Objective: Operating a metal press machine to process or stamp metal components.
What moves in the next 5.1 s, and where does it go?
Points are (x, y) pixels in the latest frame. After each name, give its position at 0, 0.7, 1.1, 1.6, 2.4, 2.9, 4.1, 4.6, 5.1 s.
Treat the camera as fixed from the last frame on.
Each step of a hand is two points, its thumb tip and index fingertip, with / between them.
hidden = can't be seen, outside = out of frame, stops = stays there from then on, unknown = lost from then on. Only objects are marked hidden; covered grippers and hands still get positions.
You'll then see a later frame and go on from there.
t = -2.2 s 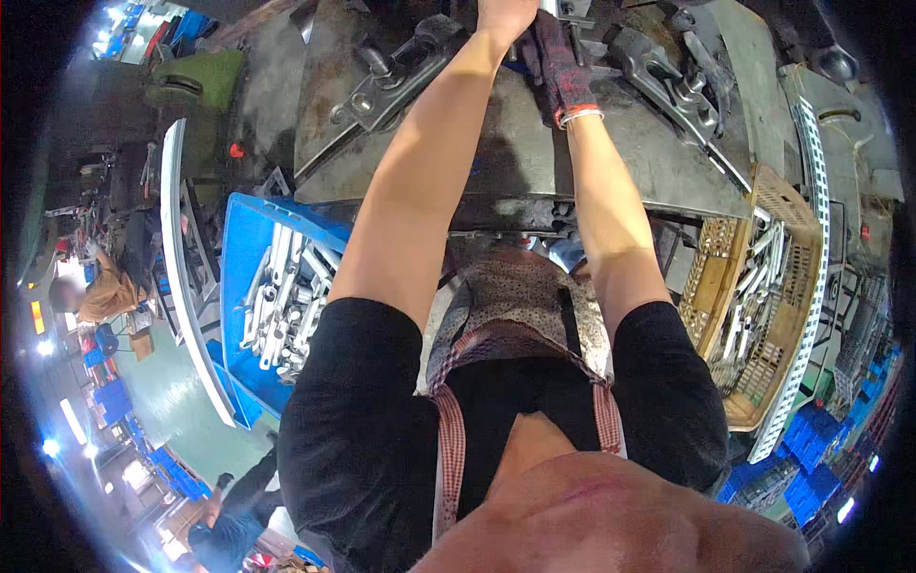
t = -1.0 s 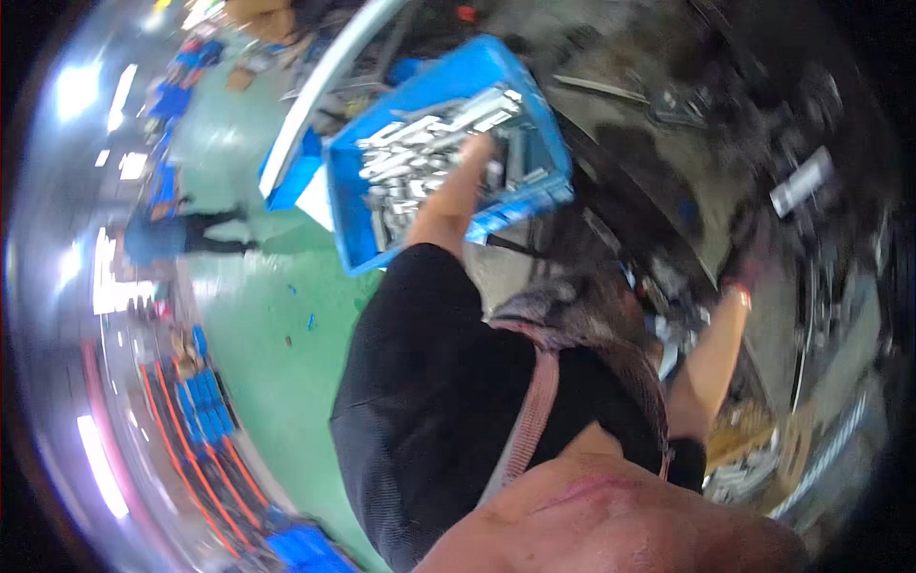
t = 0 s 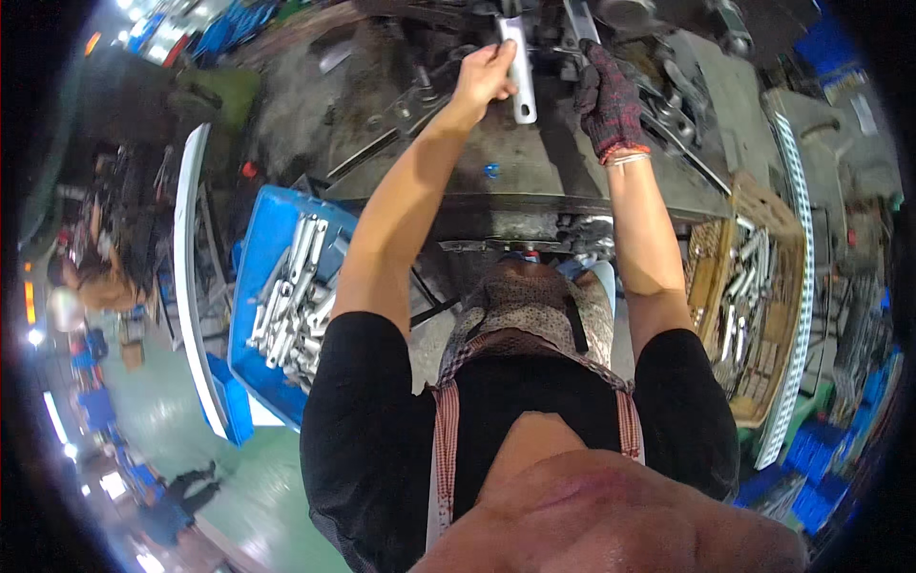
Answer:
silver metal handle: (518, 69) hidden hidden hidden (551, 71) (551, 71) hidden hidden hidden
silver metal handle: hidden hidden hidden hidden hidden (290, 237) (549, 77) stops
left hand: (512, 42)/(520, 58) (542, 16)/(531, 35) (543, 16)/(538, 44) (547, 27)/(531, 46) (323, 231)/(320, 251) (272, 220)/(282, 229) (542, 20)/(546, 35) (539, 20)/(535, 45) (547, 27)/(532, 46)
right hand: (602, 57)/(593, 73) (553, 71)/(545, 80) (551, 53)/(531, 55) (534, 71)/(539, 57) (542, 99)/(539, 101) (537, 97)/(539, 101) (744, 154)/(731, 149) (551, 45)/(543, 62) (550, 70)/(545, 85)

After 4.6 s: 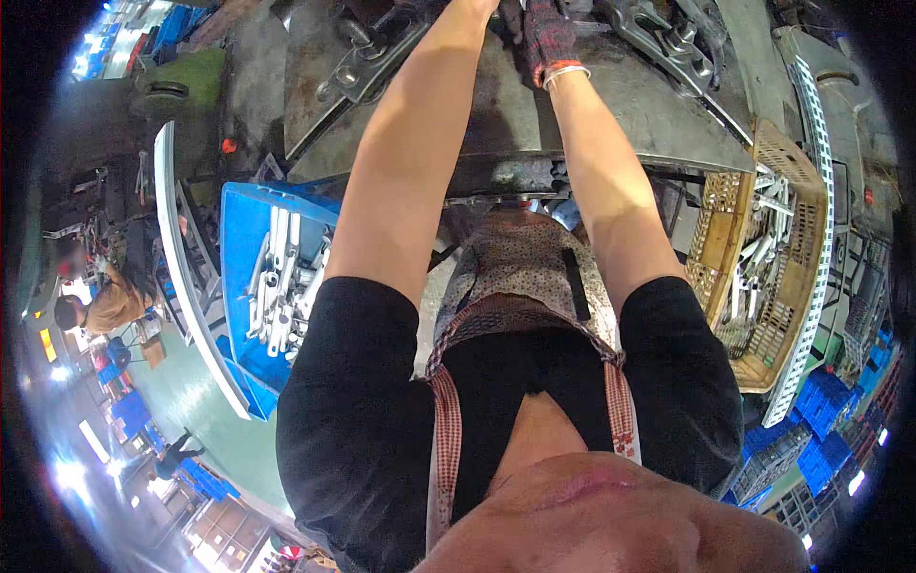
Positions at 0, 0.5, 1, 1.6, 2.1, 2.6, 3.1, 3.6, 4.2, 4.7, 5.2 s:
silver metal handle: hidden hidden hidden hidden (282, 193) (474, 31) (526, 7) hidden hidden outside outside
left hand: outside outside (455, 6)/outside (330, 272)/(322, 267) (262, 169)/(287, 166) outside outside outside outside (347, 147)/(346, 137) outside
right hand: outside outside/(524, 15) (521, 15)/(523, 18) (528, 34)/(519, 37) (516, 23)/(506, 23) outside (738, 89)/(719, 83) outside outside outside outside

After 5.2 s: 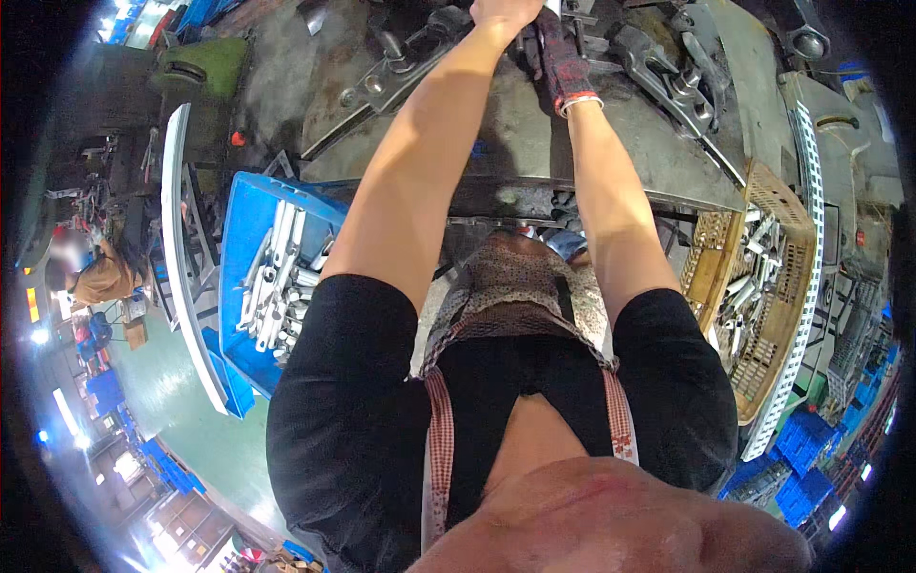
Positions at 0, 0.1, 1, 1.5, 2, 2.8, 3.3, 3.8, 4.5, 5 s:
silver metal handle: (552, 6) (552, 11) (536, 37) (536, 37) (542, 14) hidden hidden hidden hidden hidden
silver metal handle: hidden hidden hidden hidden (340, 138) (549, 19) outside outside stops
left hand: outside/(515, 4) outside/(523, 4) (321, 245)/(315, 244) (310, 233)/(303, 233) (323, 101)/(351, 101) outside/(543, 2) outside/(535, 1) outside outside/(536, 3) outside/(534, 2)
right hand: (536, 26)/(533, 15) (535, 32)/(530, 18) (558, 85)/(550, 81) (566, 81)/(554, 75) (548, 37)/(539, 41) (719, 140)/(697, 138) (536, 30)/(530, 22) (547, 14)/(530, 14) (543, 22)/(538, 25) (537, 28)/(525, 14)

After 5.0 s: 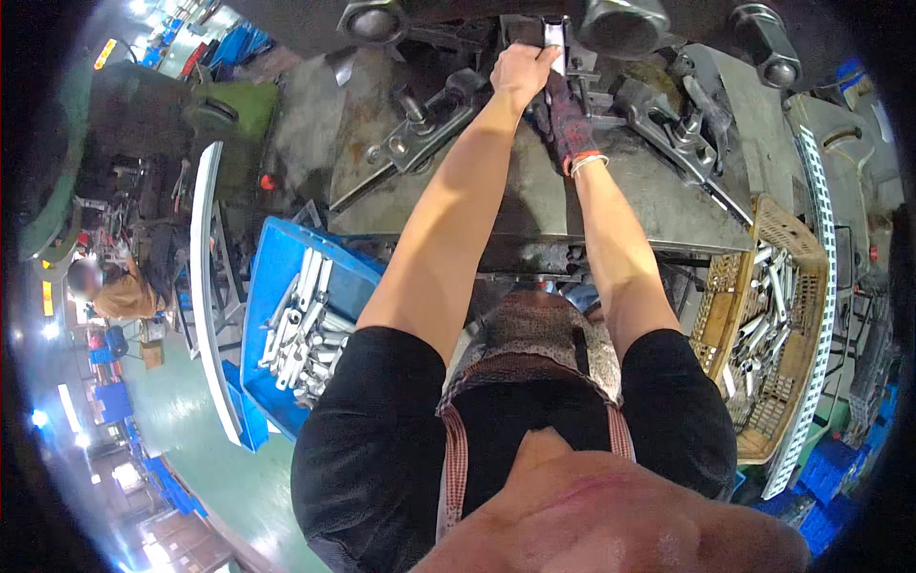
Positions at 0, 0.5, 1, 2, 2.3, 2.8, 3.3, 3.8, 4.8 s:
silver metal handle: (554, 46) (557, 52) (554, 74) (554, 74) (554, 74) (720, 223) (774, 311) hidden hidden
silver metal handle: hidden hidden hidden hidden hidden (284, 261) (398, 159) (563, 83) (560, 72)
left hand: (562, 51)/(543, 61) (554, 72)/(542, 66) (339, 340)/(307, 351) (351, 289)/(339, 281) (350, 279)/(326, 274) (267, 247)/(280, 242) (371, 130)/(394, 133) (555, 43)/(557, 62) (558, 48)/(543, 60)
right hand: (547, 86)/(536, 73) (556, 100)/(549, 101) (563, 146)/(558, 144) (569, 128)/(566, 122) (546, 106)/(547, 96) (588, 9)/(566, 9) (758, 309)/(764, 324) (565, 121)/(558, 126) (543, 92)/(539, 71)

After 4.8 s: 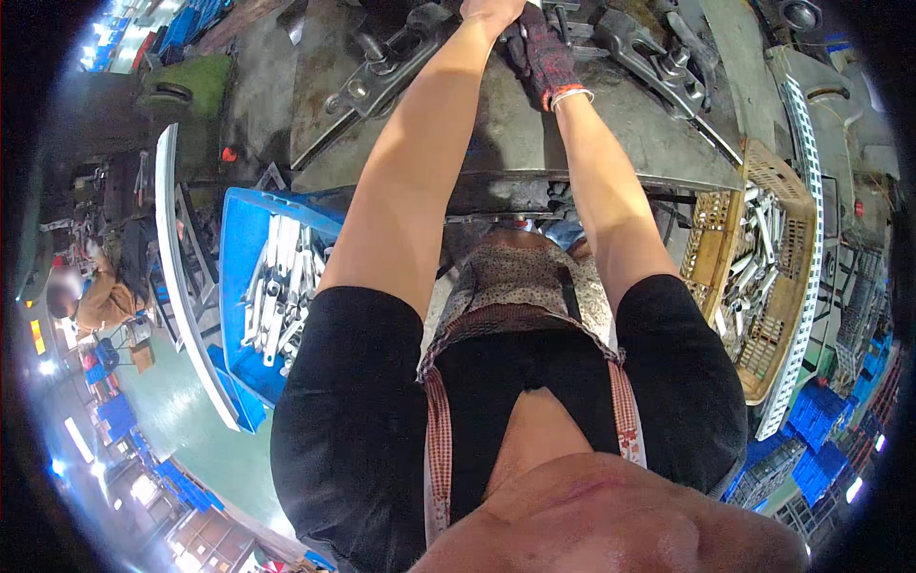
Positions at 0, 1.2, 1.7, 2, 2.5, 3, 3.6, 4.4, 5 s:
silver metal handle: (532, 4) (539, 24) (531, 24) (655, 90) (778, 215) hidden hidden hidden hidden
silver metal handle: hidden hidden (278, 257) (247, 230) (514, 28) (524, 18) (528, 13) (532, 6) (536, 16)
left hand: outside (308, 254)/(298, 260) (264, 254)/(282, 256) (236, 227)/(253, 198) outside outside outside outside (293, 206)/(296, 207)
right hand: (514, 24)/(510, 4) (527, 60)/(528, 65) (528, 36)/(519, 29) outside (744, 149)/(745, 143) (526, 32)/(535, 19) (514, 7)/(506, 3) (517, 32)/(517, 17) (524, 59)/(524, 65)

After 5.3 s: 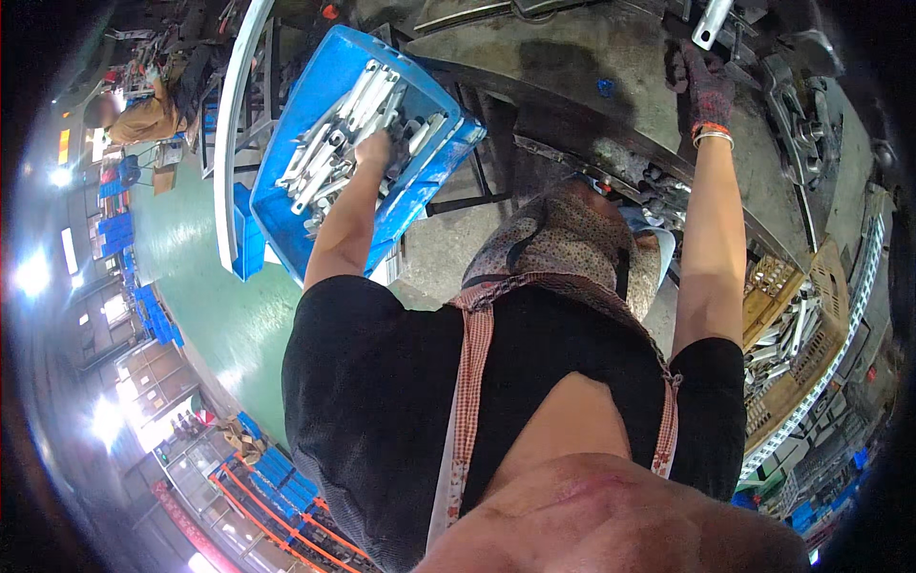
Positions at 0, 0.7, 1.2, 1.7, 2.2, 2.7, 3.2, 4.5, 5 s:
silver metal handle: (711, 20) (716, 16) (859, 237) hidden hidden hidden hidden hidden hidden
silver metal handle: hidden (426, 31) (711, 26) (693, 17) (710, 11) (711, 25) (711, 25) (856, 266) hidden
left hand: (387, 143)/(382, 143) outside outside outside outside outside/(464, 1) (383, 131)/(399, 120) outside outside
right hand: (684, 43)/(676, 49) (710, 29)/(691, 29) (841, 226)/(832, 212) (693, 31)/(687, 24) (684, 18)/outside (677, 40)/(681, 36) (680, 39)/(676, 47) (848, 232)/(845, 218) outside/(687, 4)

